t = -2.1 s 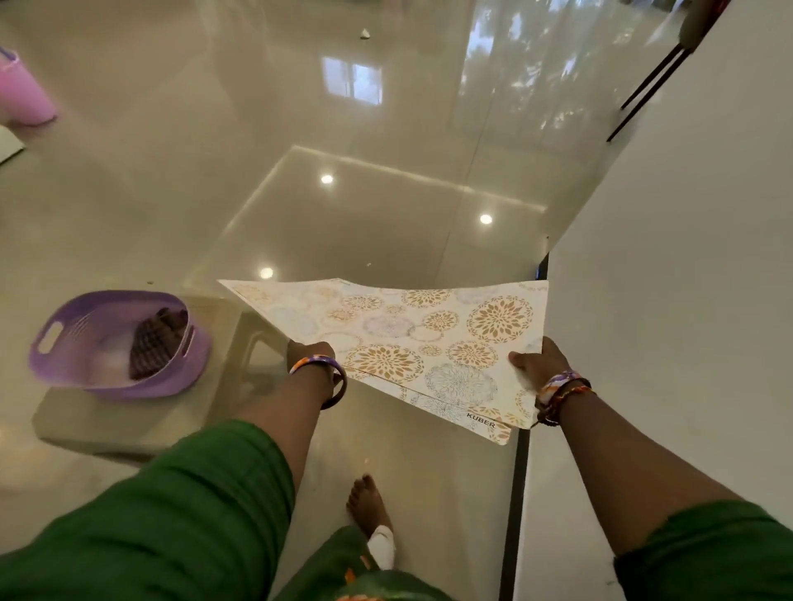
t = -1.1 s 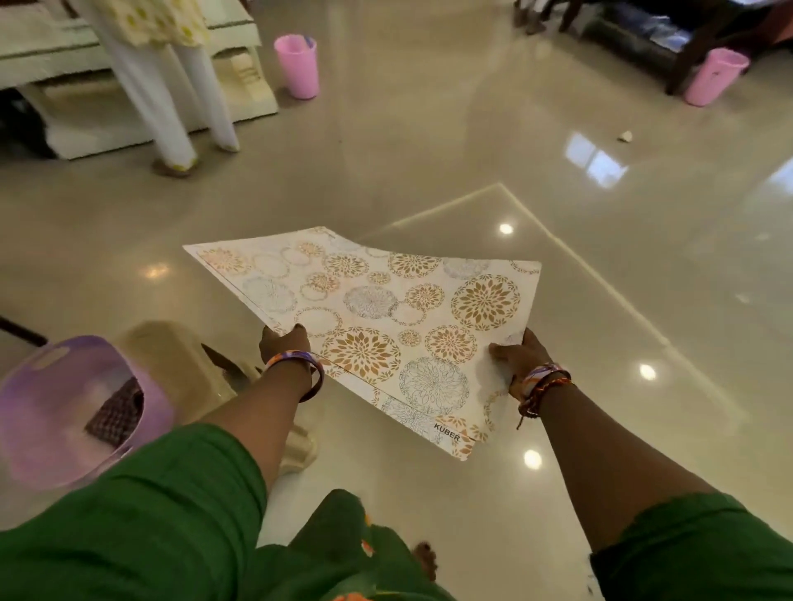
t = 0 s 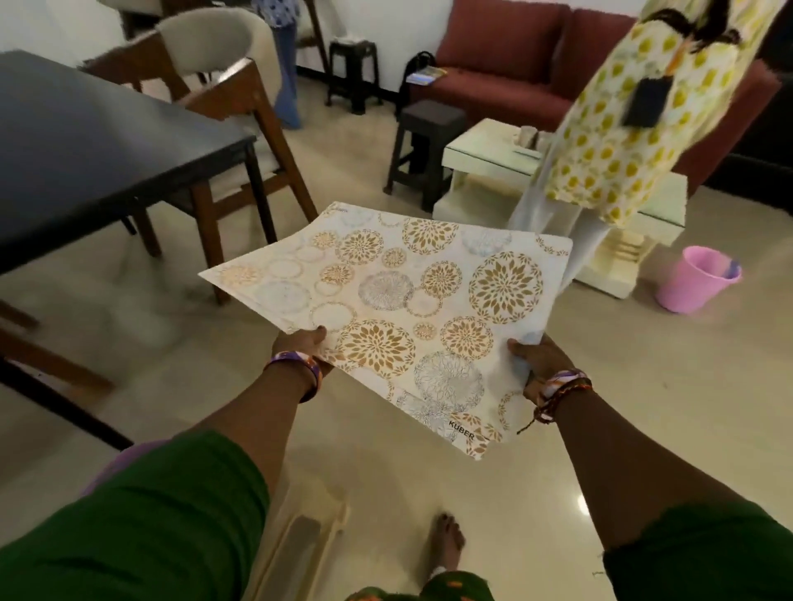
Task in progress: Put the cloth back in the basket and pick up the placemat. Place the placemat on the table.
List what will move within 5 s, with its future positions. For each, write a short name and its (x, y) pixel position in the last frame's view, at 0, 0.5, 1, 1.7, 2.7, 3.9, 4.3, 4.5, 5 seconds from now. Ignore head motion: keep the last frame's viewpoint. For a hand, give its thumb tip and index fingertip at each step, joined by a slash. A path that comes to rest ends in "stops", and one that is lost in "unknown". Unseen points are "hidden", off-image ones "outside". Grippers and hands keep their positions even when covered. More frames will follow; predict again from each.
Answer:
white placemat with gold and grey floral circles: (403, 306) (320, 181) (190, 93) (85, 93) (77, 108) (69, 103) stops
white placemat with gold and grey floral circles: (390, 397) (362, 260) (229, 165) (99, 139) (13, 136) outside stops
left hand: (317, 322)/(319, 334) (269, 198)/(244, 220) (178, 119)/(159, 124) (48, 103)/(29, 111) outside (54, 137)/(10, 133) stops
right hand: (504, 336)/(503, 320) (425, 205)/(416, 196) (273, 113)/(269, 111) (172, 87)/(180, 92) (135, 97)/(137, 113) (96, 117)/(95, 108) stops

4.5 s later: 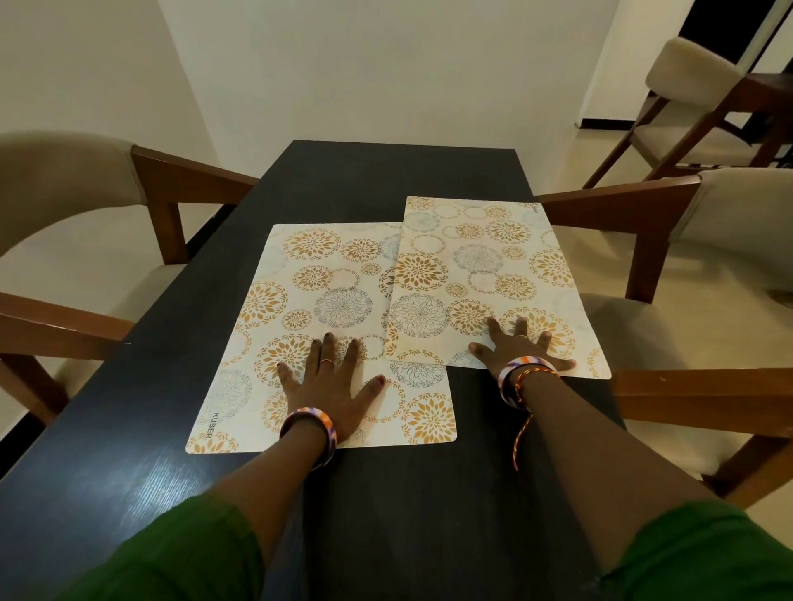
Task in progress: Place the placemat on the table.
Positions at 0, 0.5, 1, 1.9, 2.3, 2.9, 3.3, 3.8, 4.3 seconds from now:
white placemat with gold and grey floral circles: (332, 323) (332, 323) (327, 326) (254, 334) (246, 278) (259, 251) (262, 251) (266, 252) (271, 254)
left hand: (379, 375)/(353, 333) (379, 375)/(352, 333) (373, 378)/(348, 335) (285, 391)/(267, 350) (267, 323)/(258, 290) (276, 290)/(272, 262) (281, 289)/(275, 262) stops
right hand: (470, 341)/(491, 314) (470, 342)/(489, 315) (461, 342)/(482, 315) (279, 436)/(295, 379) (256, 352)/(277, 313) (258, 315)/(284, 286) (266, 316)/(288, 285) (269, 317)/(291, 286) (272, 318)/(294, 288)

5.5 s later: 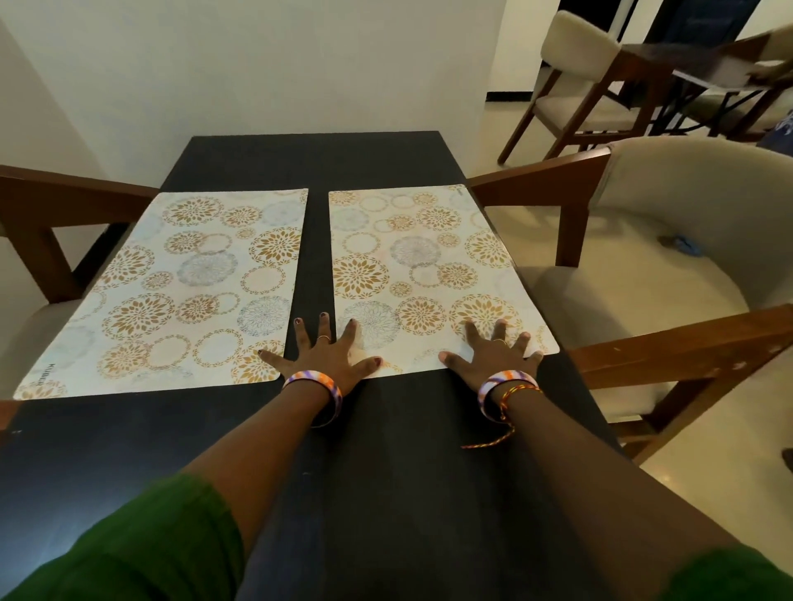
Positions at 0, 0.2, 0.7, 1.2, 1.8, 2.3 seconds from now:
left hand: (380, 356)/(353, 315) (381, 352)/(354, 310) (381, 347)/(355, 308) (306, 324)/(287, 293) (262, 348)/(241, 322) (265, 346)/(241, 324)

